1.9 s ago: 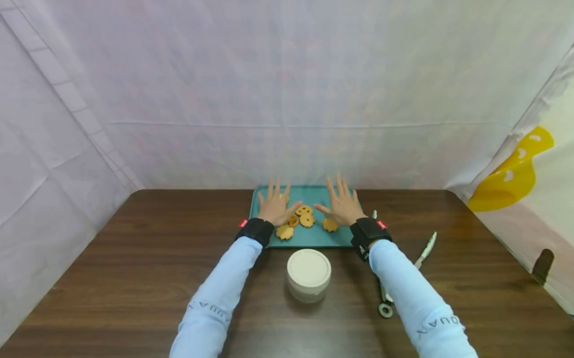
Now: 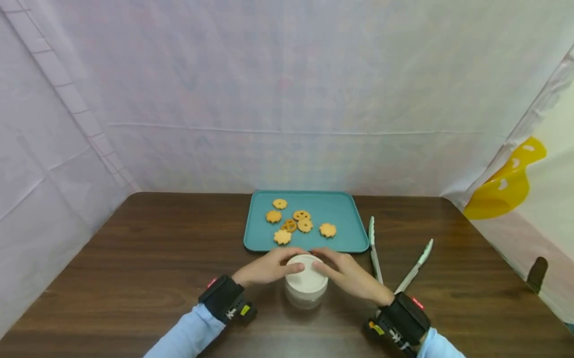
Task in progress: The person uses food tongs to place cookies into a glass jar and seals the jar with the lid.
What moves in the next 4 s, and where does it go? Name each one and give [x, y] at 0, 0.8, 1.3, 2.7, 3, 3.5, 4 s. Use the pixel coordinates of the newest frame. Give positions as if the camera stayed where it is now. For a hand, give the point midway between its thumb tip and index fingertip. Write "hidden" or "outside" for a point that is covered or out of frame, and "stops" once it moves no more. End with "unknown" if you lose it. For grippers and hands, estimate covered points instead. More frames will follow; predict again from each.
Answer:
left hand: [308, 261] [304, 275] [305, 272] [305, 275] stops
right hand: [308, 256] [299, 272] [296, 266] [294, 270] [297, 267] stops

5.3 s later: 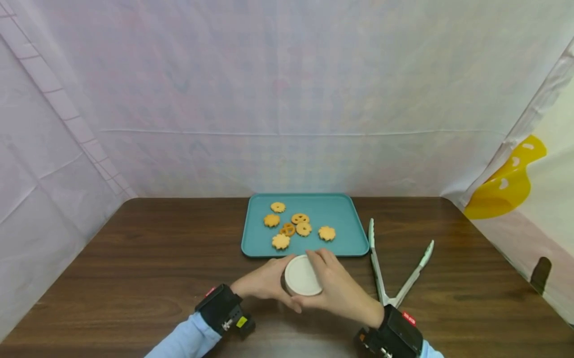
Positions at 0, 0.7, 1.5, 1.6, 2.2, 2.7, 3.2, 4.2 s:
white round jar lid: [304, 275] [306, 276] [304, 275] [305, 275] [306, 275] [307, 275] [305, 275] [321, 262]
right hand: [295, 273] [297, 274] [298, 272] [298, 273] [297, 273] [298, 273] [298, 274] [313, 259]

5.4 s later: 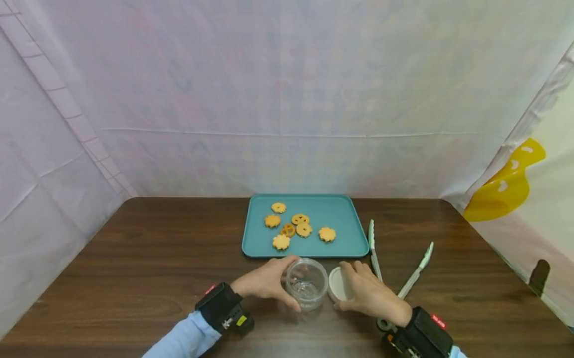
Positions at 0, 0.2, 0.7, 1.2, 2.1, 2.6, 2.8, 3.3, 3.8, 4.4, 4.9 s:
metal tongs with mint tips: [393, 282] [393, 282] [393, 282] [393, 282] [398, 277] [400, 251] [400, 241] [396, 241] [391, 243] [379, 238] [378, 244]
right hand: [334, 285] [332, 286] [354, 261] [387, 276] [397, 261] [400, 243] [401, 237] [386, 238] [383, 237] [376, 239] [368, 243]

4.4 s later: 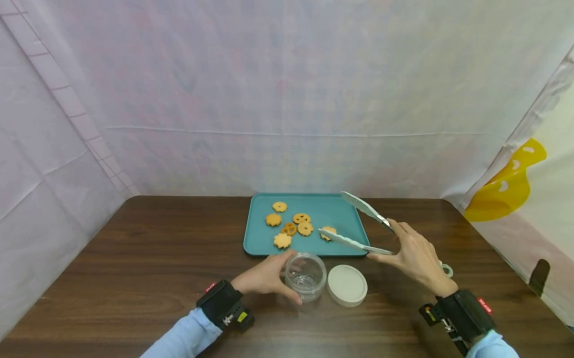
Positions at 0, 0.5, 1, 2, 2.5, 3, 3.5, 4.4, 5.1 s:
metal tongs with mint tips: [379, 238] [379, 243] [371, 243] [369, 246] [375, 248] [376, 250] [366, 262] [352, 266] [352, 267]
scalloped golden cookie: [328, 233] [328, 233] [328, 233] [329, 233] [334, 232] [329, 230] [314, 251] [301, 262] [300, 261]
right hand: [376, 238] [369, 242] [362, 244] [362, 252] [367, 253] [371, 253] [361, 264] [347, 268] [346, 269]

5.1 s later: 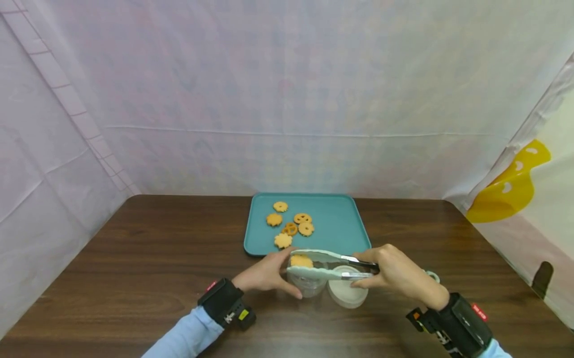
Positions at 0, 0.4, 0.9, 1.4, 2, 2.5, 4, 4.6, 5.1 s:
metal tongs with mint tips: [353, 267] [354, 269] [357, 265] [366, 243] [354, 242] [350, 241] [353, 239] [362, 246] [367, 253]
scalloped golden cookie: [301, 262] [303, 274] [304, 291] stops
right hand: [348, 269] [348, 270] [350, 266] [357, 245] [348, 243] [343, 244] [347, 240] [357, 248] [362, 254]

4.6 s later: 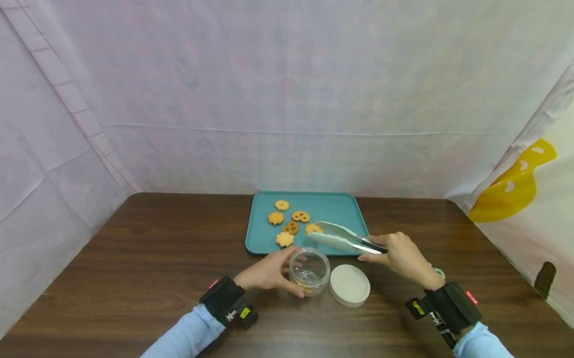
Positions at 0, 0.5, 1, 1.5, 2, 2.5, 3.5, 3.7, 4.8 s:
metal tongs with mint tips: [364, 246] [370, 252] [365, 260] [364, 263] [363, 264] [363, 264] [362, 269] [362, 269] [337, 235]
round cookie with center hole: [314, 230] [312, 236] [308, 248] [305, 255] [305, 256] [304, 256] [306, 276] stops
right hand: [359, 247] [365, 254] [362, 262] [361, 265] [361, 266] [361, 266] [361, 270] [360, 269] [332, 238]

